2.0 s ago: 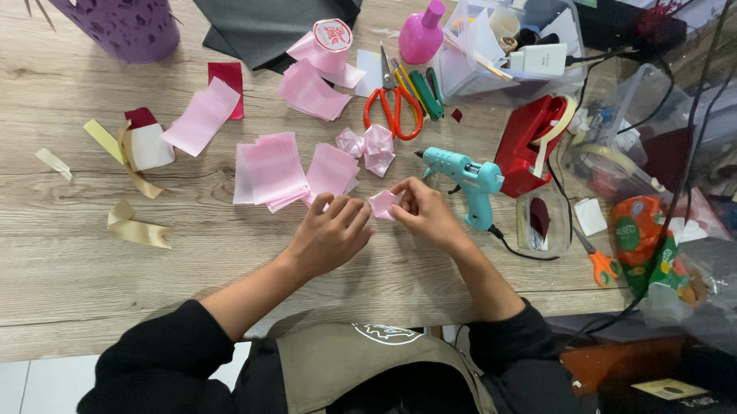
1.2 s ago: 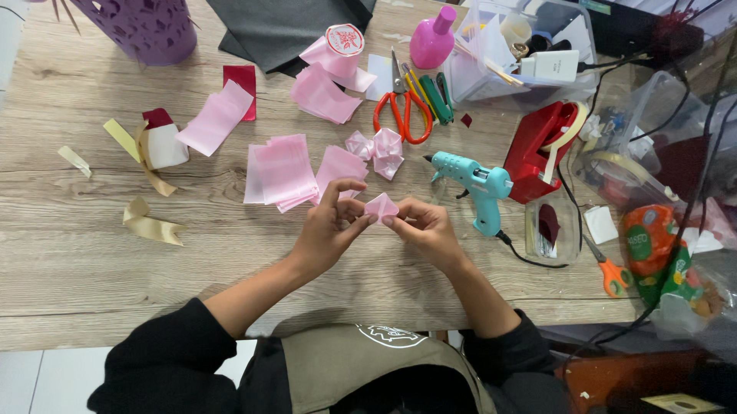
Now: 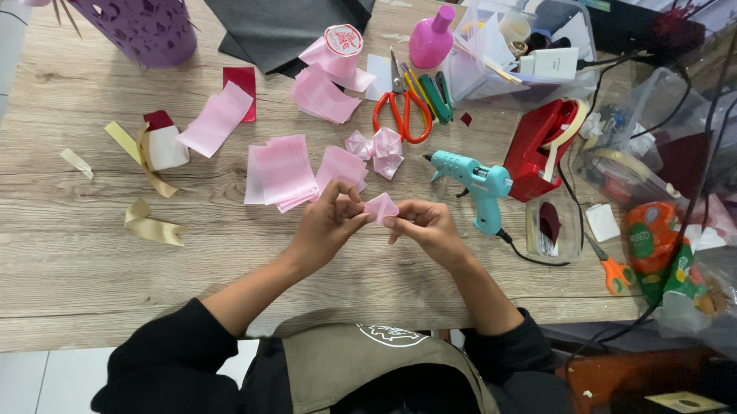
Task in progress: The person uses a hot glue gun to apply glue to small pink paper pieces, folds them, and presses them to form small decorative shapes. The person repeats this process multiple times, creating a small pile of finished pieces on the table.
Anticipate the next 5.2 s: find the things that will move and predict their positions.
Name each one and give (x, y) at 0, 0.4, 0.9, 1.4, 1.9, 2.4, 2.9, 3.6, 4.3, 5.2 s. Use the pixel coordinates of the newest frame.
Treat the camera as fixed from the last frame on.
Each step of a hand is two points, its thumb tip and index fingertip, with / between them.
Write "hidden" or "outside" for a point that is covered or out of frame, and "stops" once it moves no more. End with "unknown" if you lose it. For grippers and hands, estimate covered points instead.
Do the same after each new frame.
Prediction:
folded pink ribbon petal: (381, 208) (382, 209) (381, 213) (389, 210) (385, 214) (390, 218) (390, 221) (388, 127) (373, 111) (373, 111)
pink ribbon piece: hidden hidden hidden hidden hidden hidden hidden (344, 171) (342, 186) (390, 224)
left hand: (369, 217)/(355, 203) (373, 221)/(363, 201) (371, 221)/(361, 204) (373, 214)/(368, 191) (376, 219)/(372, 198) (384, 222)/(394, 211) (380, 227)/(398, 210) (335, 204)/(332, 204) (346, 216)/(341, 209) (383, 236)/(380, 221)
right hand: (388, 222)/(386, 215) (390, 218)/(387, 215) (388, 226)/(387, 226) (392, 224)/(396, 229) (398, 217)/(400, 221) (402, 210)/(398, 210) (395, 213)/(396, 200) (401, 139)/(406, 140) (446, 195)/(448, 190) (479, 173)/(548, 140)

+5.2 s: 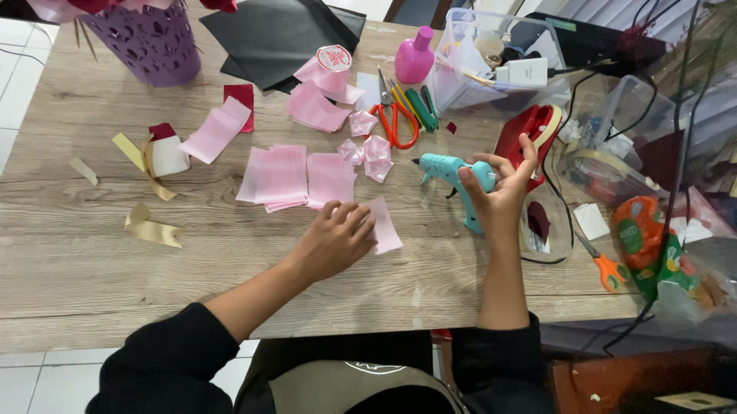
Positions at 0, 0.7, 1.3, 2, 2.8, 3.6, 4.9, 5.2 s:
turquoise hot glue gun: (461, 176) (450, 194) (446, 202) (444, 201) (444, 202) (462, 163) stops
right hand: (462, 171)/(524, 138) (428, 210)/(443, 208) (430, 210)/(450, 221) (427, 210)/(457, 221) (423, 207)/(453, 220) (450, 163)/(518, 140) (390, 212)/(388, 213) (387, 212)/(387, 213)

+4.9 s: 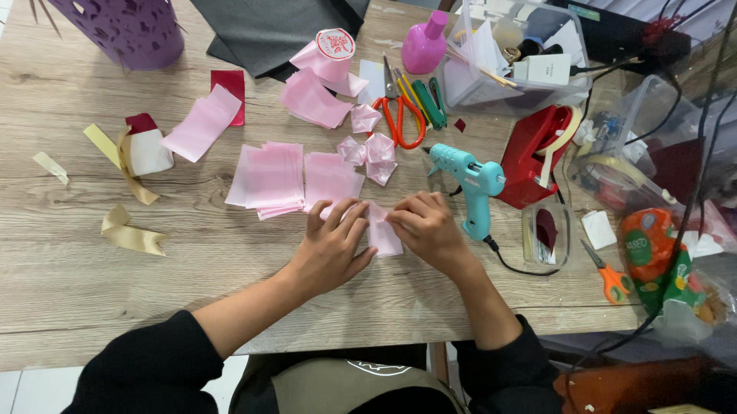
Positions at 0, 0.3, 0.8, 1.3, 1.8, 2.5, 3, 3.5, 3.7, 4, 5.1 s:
turquoise hot glue gun: (470, 178) (470, 178) (470, 178) (470, 178) (470, 178) (470, 178) (471, 176) (462, 204) (457, 206) (451, 204) (474, 181)
left hand: (377, 247)/(365, 227) (376, 247)/(364, 228) (375, 247)/(363, 233) (376, 247)/(363, 231) (377, 247)/(373, 226) (375, 242)/(376, 231) (387, 273)/(386, 230) (387, 279)/(386, 230) stops
right hand: (391, 219)/(390, 221) (388, 220)/(388, 221) (384, 220)/(385, 224) (384, 221)/(385, 225) (387, 224)/(385, 226) (397, 214)/(426, 205) (449, 194)/(474, 184) (439, 221)/(456, 221) (439, 217)/(452, 229) (431, 216)/(449, 227) (443, 185)/(457, 198)

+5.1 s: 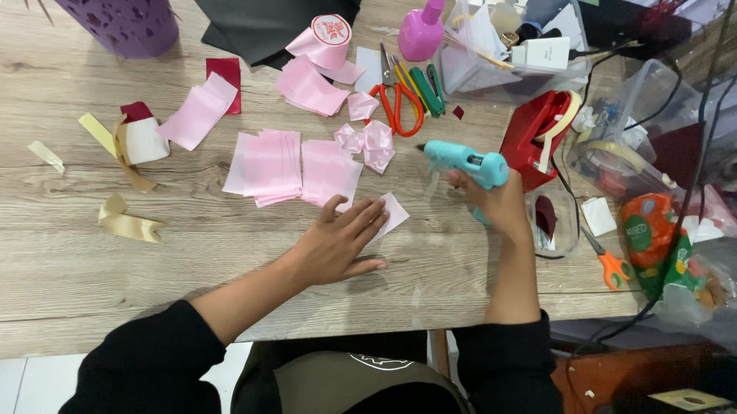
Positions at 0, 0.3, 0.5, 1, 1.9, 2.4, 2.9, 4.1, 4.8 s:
pink ribbon piece: (391, 213) (389, 213) (388, 211) (386, 210) (381, 206) (380, 206) (380, 203) stops
turquoise hot glue gun: (473, 166) (470, 160) (470, 160) (470, 160) (470, 160) (470, 160) (470, 160) (456, 174) (447, 185)
left hand: (387, 266)/(384, 216) (387, 263)/(375, 225) (386, 259)/(373, 228) (383, 262)/(377, 222) (382, 260)/(372, 217) (381, 261)/(375, 213) (389, 266)/(380, 212) stops
right hand: (442, 170)/(457, 183) (468, 157)/(534, 129) (450, 180)/(453, 188) (401, 205)/(398, 197) (395, 203)/(392, 205) (394, 204)/(394, 206) (395, 207)/(393, 210) (430, 192)/(441, 191) (435, 200)/(456, 203)

